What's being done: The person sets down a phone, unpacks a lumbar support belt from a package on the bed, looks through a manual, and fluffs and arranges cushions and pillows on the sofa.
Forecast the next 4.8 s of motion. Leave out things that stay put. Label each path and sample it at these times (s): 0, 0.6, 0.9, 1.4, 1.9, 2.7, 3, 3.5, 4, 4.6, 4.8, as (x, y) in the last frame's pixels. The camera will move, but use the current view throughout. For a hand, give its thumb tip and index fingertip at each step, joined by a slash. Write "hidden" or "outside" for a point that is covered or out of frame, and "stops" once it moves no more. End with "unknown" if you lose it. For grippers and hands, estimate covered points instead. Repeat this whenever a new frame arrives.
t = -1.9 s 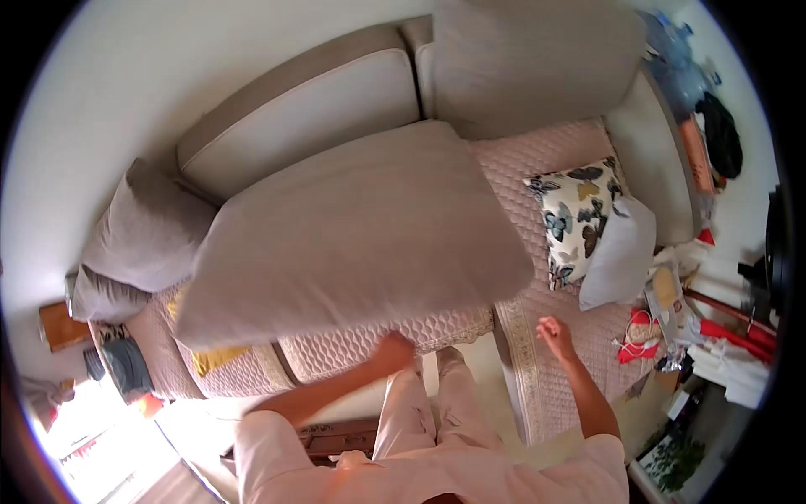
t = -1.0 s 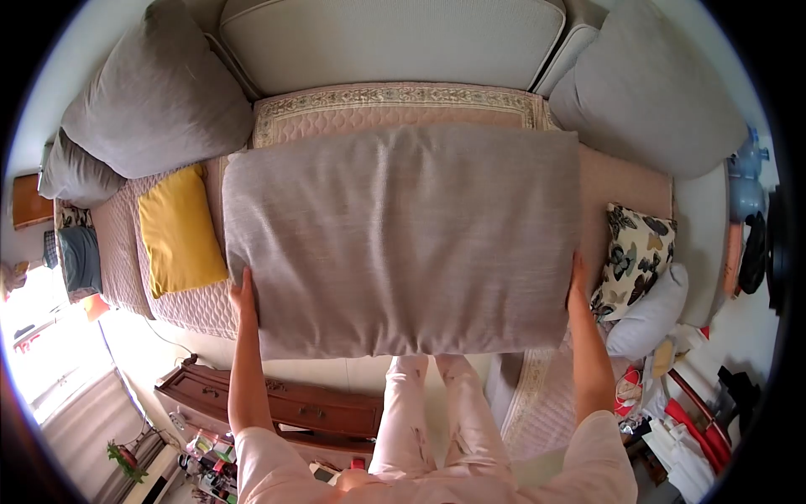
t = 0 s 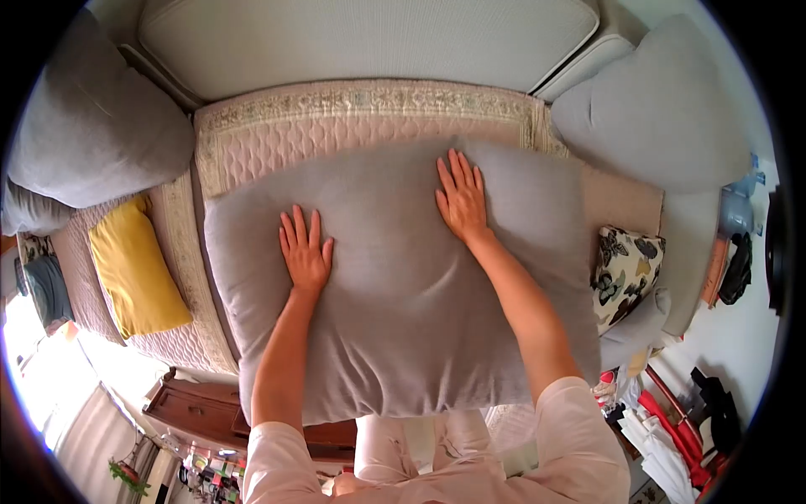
large gray cushion: (403, 277) (449, 321) (424, 307) (401, 305) (415, 308) (421, 291) (421, 291) (421, 291) (421, 291) (439, 286) (447, 289)
left hand: (329, 241)/(314, 214) (331, 256)/(311, 220) (374, 258)/(364, 231) (382, 264)/(373, 235) (253, 275)/(236, 253) (196, 383)/(187, 364) unknown
right hand: (442, 194)/(443, 165) (575, 221)/(595, 180) (532, 226)/(535, 204) (418, 253)/(421, 223) (559, 229)/(569, 208) (557, 357)/(564, 350) (554, 362)/(562, 352) (542, 358)/(555, 350) (541, 358)/(556, 348) (568, 318)/(570, 309) (568, 321)/(566, 313)

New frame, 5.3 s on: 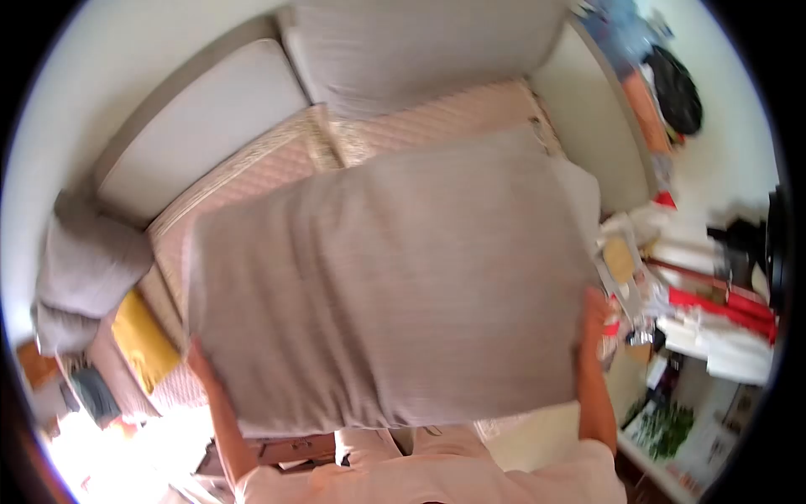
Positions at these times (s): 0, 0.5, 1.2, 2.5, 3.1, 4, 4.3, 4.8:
large gray cushion: (397, 290) (562, 191) (562, 206) stops
yellow pillow: (144, 343) (144, 343) (144, 343) (144, 343) (141, 343) (100, 422) (145, 462) (191, 497)
left hand: (193, 341)/(196, 335) (418, 182)/(407, 187) (272, 437)/(276, 441) (174, 437)/(176, 434) (140, 388)/(144, 390) unknown
right hand: (587, 297)/(585, 294) (654, 323)/(659, 316) (484, 367)/(488, 364) (232, 401)/(237, 400) (205, 446)/(209, 444) (128, 467)/(126, 461) unknown

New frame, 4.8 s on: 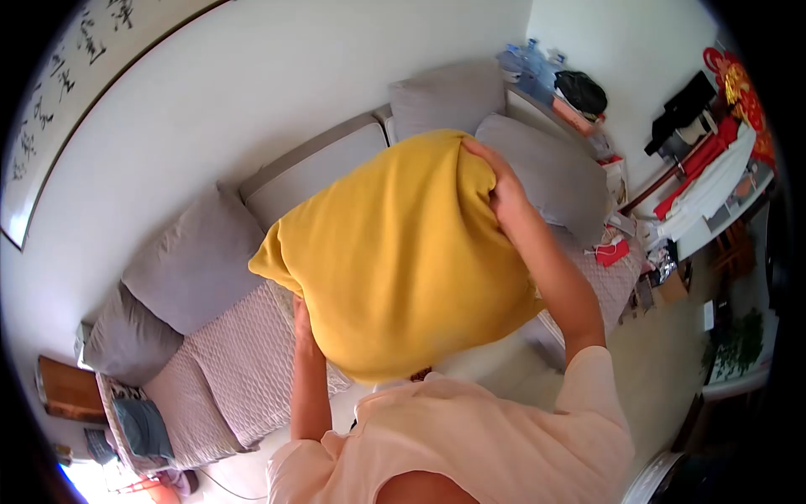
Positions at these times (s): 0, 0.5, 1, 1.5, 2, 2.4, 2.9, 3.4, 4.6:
yellow pillow: (397, 255) (382, 250) (404, 239) (406, 222) (438, 250) (528, 161) (530, 148) stops
left hand: (313, 298)/(311, 278) (306, 252)/(314, 239) (350, 251)/(348, 239) (353, 200)/(355, 189) (385, 227)/(392, 237) (416, 203)/(416, 208) (371, 347)/(374, 349) (338, 430)/(342, 430) outside
right hand: (479, 145)/(457, 143) (472, 265)/(461, 250) (464, 215)/(462, 214) (508, 229)/(509, 224) (492, 224)/(490, 228) (581, 151)/(576, 154) (523, 209)/(522, 206) (396, 289)/(398, 290) (195, 438)/(198, 436)

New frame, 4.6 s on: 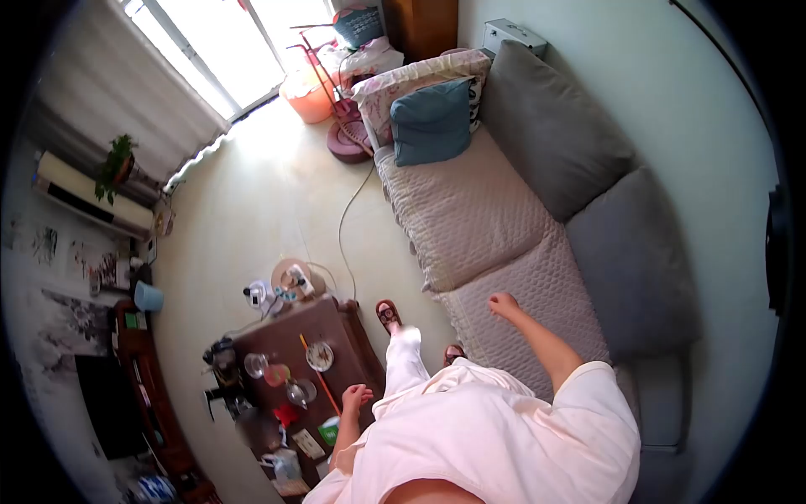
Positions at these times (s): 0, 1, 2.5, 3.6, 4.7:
butterfly print pillow: (471, 101) (471, 101) (450, 105) (434, 173) (552, 445)
blue pillow: (432, 122) (432, 122) (438, 127) (417, 291) outside
left hand: (362, 384)/(363, 385) (364, 107)/(361, 108) (419, 97)/(416, 95) (471, 122)/(462, 127) (592, 492)/(585, 493)
right hand: (488, 303)/(489, 305) (438, 211)/(435, 215) (417, 129)/(417, 129) (419, 260)/(426, 266) outside

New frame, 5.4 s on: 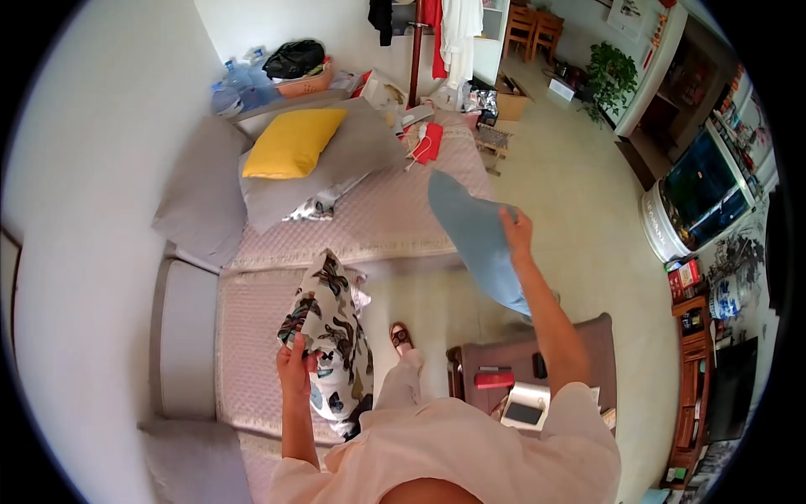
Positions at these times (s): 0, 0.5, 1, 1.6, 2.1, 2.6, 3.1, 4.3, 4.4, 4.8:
butterfly print pillow: (327, 343) (393, 190) (430, 178) (428, 209) (437, 191) (440, 207) (438, 196) (441, 210) (441, 210) (458, 182)
blue pillow: (485, 242) (418, 100) stops
left hand: (297, 335)/(310, 340) (379, 195)/(380, 206) (396, 130)/(400, 133) (416, 225)/(416, 228) (400, 195)/(401, 199) (415, 188)/(415, 191) (407, 155)/(404, 155) (357, 230)/(353, 234) (388, 236)/(387, 242) (432, 180)/(420, 188)
right hand: (500, 212)/(503, 221) (453, 201)/(457, 175) (472, 163)/(475, 161) (463, 188)/(467, 187) (487, 185)/(490, 192) (460, 181)/(460, 184) (500, 193)/(499, 198) (522, 164)/(524, 168) (498, 174)/(496, 175) (476, 184)/(467, 187)

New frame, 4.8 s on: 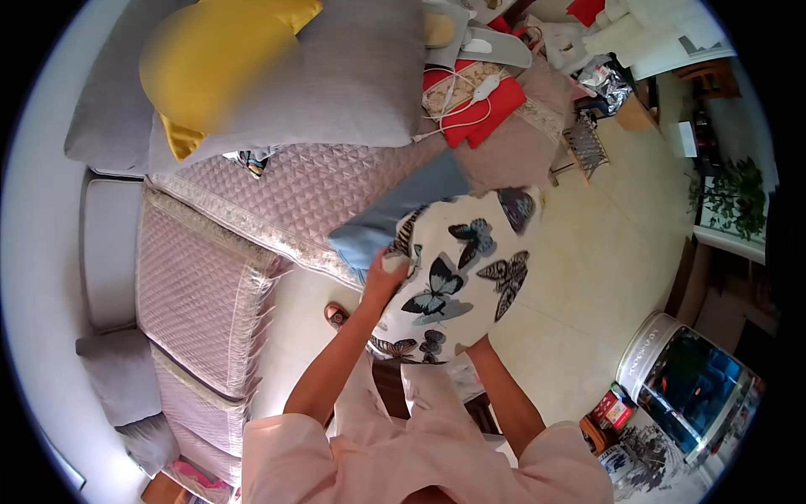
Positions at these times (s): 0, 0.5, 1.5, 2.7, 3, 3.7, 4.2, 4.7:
butterfly print pillow: (453, 277) (388, 250) (388, 249) (251, 116) (203, 43) (232, 74) stops
blue pillow: (390, 217) (390, 217) (390, 217) (390, 217) (390, 217) (390, 217) (420, 242) (410, 245)
left hand: (405, 264)/(385, 246) (337, 188)/(309, 158) (325, 254)/(325, 250) (161, 189)/(166, 190) (116, 42)/(99, 37) (182, 108)/(167, 91) (362, 250)/(344, 240) (334, 214)/(332, 207)
right hand: (475, 303)/(461, 293) (505, 285)/(516, 268) (455, 218)/(475, 204) outside outside (499, 256)/(510, 249) (497, 267)/(492, 266) (484, 317)/(479, 319)

